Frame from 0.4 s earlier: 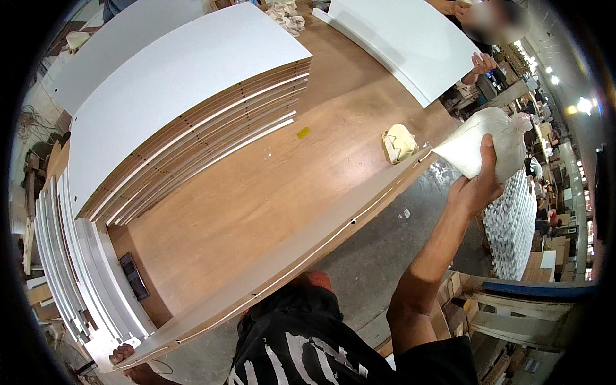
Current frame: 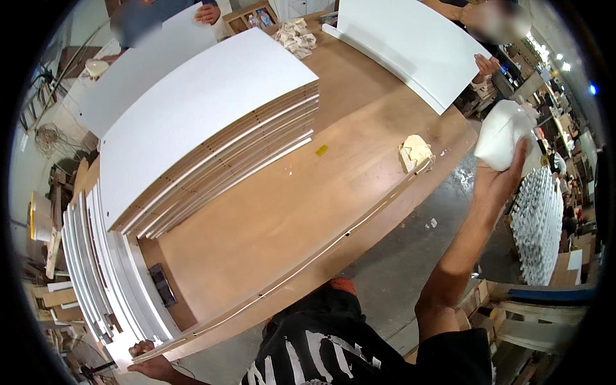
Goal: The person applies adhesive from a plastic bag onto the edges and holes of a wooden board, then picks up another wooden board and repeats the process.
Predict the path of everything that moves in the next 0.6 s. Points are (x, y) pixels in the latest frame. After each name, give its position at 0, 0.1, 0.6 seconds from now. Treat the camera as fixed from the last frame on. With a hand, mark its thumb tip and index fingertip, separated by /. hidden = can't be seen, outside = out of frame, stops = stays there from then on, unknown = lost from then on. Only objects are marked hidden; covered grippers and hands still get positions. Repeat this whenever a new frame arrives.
plastic bag of white glue: (502, 135) (479, 143) (383, 159)
long wooden board with edge holes: (299, 268) (294, 266) (279, 259)
left hand: (131, 367)/(136, 350) (128, 367)/(135, 348) (127, 354)/(132, 338)
right hand: (506, 143)/(506, 132) (492, 155)/(482, 141) (400, 159)/(389, 152)

